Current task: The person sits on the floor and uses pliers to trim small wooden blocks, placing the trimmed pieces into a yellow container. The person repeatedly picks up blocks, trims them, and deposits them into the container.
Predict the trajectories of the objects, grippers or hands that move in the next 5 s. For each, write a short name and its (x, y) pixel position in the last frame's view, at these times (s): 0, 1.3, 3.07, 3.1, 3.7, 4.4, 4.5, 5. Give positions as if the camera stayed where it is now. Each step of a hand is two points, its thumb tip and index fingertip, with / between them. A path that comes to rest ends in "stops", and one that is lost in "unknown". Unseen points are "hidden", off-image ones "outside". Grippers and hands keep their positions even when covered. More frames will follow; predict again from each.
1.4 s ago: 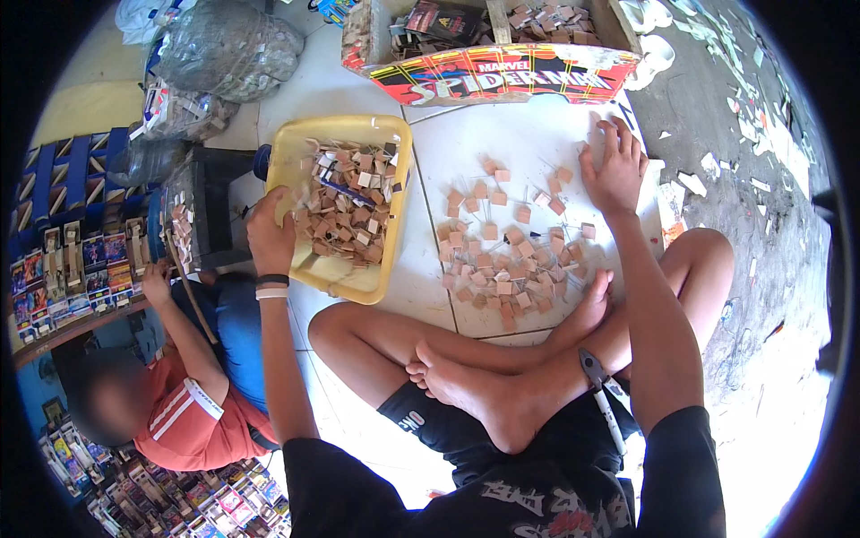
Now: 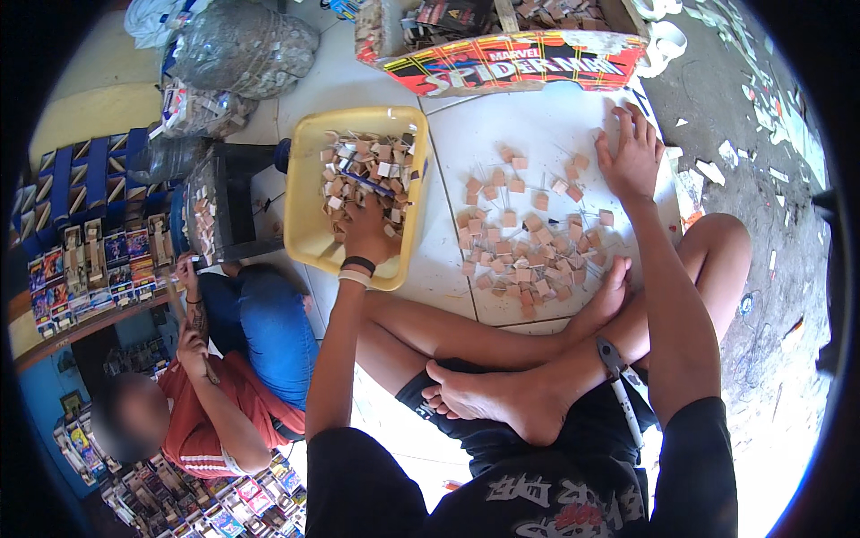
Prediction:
left hand: (403, 240)/(372, 206) (375, 240)/(361, 213) (446, 235)/(478, 201) (445, 232)/(477, 200) (490, 232)/(486, 211) (531, 258)/(521, 242) (529, 265)/(520, 247) (498, 242)/(485, 242)

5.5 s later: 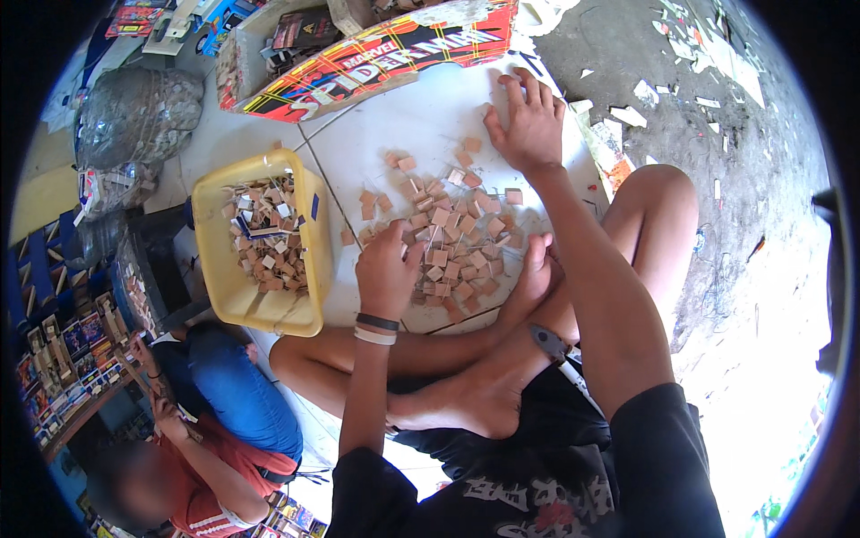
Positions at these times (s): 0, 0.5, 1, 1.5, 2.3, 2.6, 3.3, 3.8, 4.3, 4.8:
left hand: (421, 243)/(407, 230) (386, 263)/(377, 269) (237, 275)/(210, 274) (429, 217)/(417, 191) (460, 240)/(450, 202) (433, 239)/(435, 215) (436, 287)/(438, 245) (401, 245)/(378, 199) (426, 225)/(408, 187) (411, 206)/(383, 178)

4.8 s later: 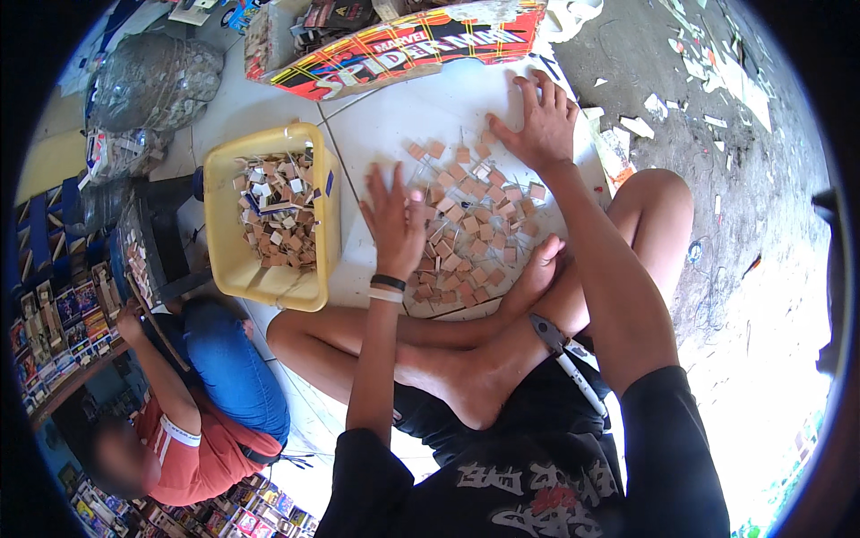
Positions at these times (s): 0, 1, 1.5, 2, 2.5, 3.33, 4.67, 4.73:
blue and white strip: (273, 206) (243, 227) (232, 235) (246, 224) stops
left hand: (422, 192)/(396, 163) (320, 212)/(296, 168) (243, 229)/(223, 220) (290, 221)/(277, 198) (286, 231)/(289, 226) (296, 209)/(295, 177) (305, 205)/(291, 161) (303, 207)/(291, 159)
right hand: (494, 116)/(516, 78) (515, 107)/(515, 81) stops

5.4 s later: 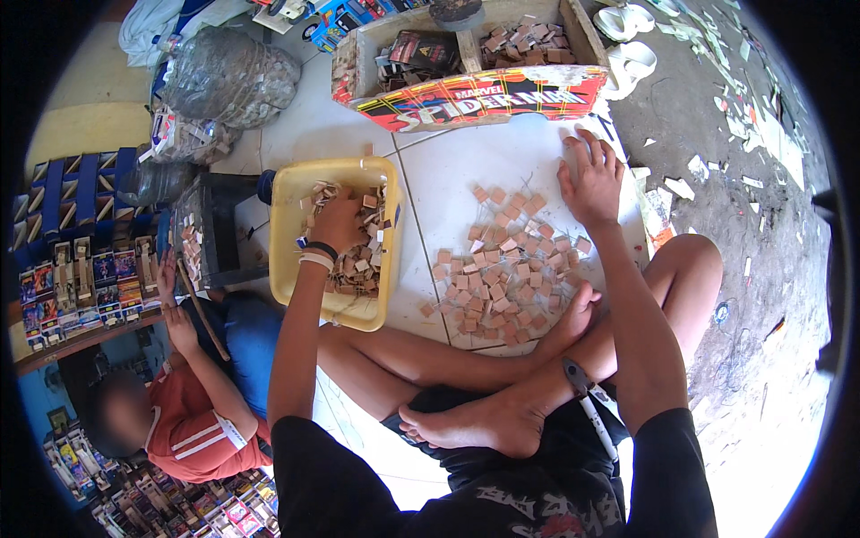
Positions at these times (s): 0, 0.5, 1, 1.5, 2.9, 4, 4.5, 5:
handful of small wooden blocks: hidden (331, 218) (277, 219) (484, 267) hidden hidden hidden hidden
left hand: (361, 237)/(367, 201) (340, 235)/(335, 210) (305, 224)/(302, 213) (452, 276)/(451, 249) (444, 295)/(437, 286) (554, 307)/(560, 300) (537, 307)/(543, 305) (535, 306)/(538, 302)

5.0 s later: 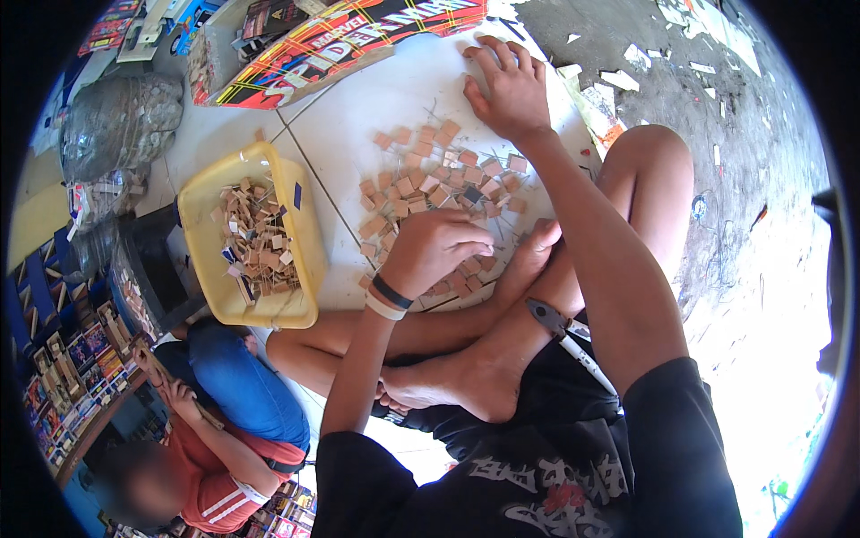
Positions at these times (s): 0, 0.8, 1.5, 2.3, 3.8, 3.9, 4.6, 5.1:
yellow plastic tub: (251, 235) (251, 235) (251, 235) (232, 260) (224, 257) stops
left hand: (480, 246)/(482, 241) (470, 206)/(469, 187) (239, 275)/(232, 260) (310, 184)/(293, 166) outside outside outside outside

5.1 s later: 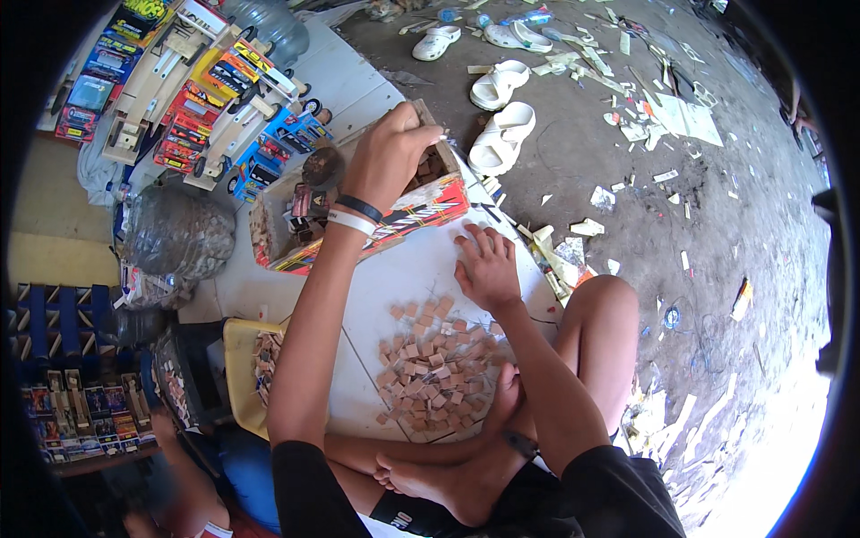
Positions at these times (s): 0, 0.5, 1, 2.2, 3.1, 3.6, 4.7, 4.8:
white-handled pliers: (528, 449) (528, 449) (528, 449) (528, 449) (555, 446) (503, 459) (492, 466) (494, 464)
small wooden block with pin: hidden hidden hidden hidden hidden (432, 385) (463, 415) (463, 415)
left hand: (424, 141)/(440, 129) (375, 151)/(383, 132) (370, 223)/(381, 198) (435, 372)/(400, 346) (407, 331)/(400, 322) (426, 393)/(423, 373) (468, 416)/(463, 409) (469, 416)/(464, 408)
right hand: (462, 265)/(459, 239) (463, 264)/(461, 239) (463, 263)/(461, 238) (468, 259)/(468, 224) (573, 455)/(589, 421) (536, 469)/(532, 437) (528, 480)/(526, 434) (529, 480)/(527, 433)

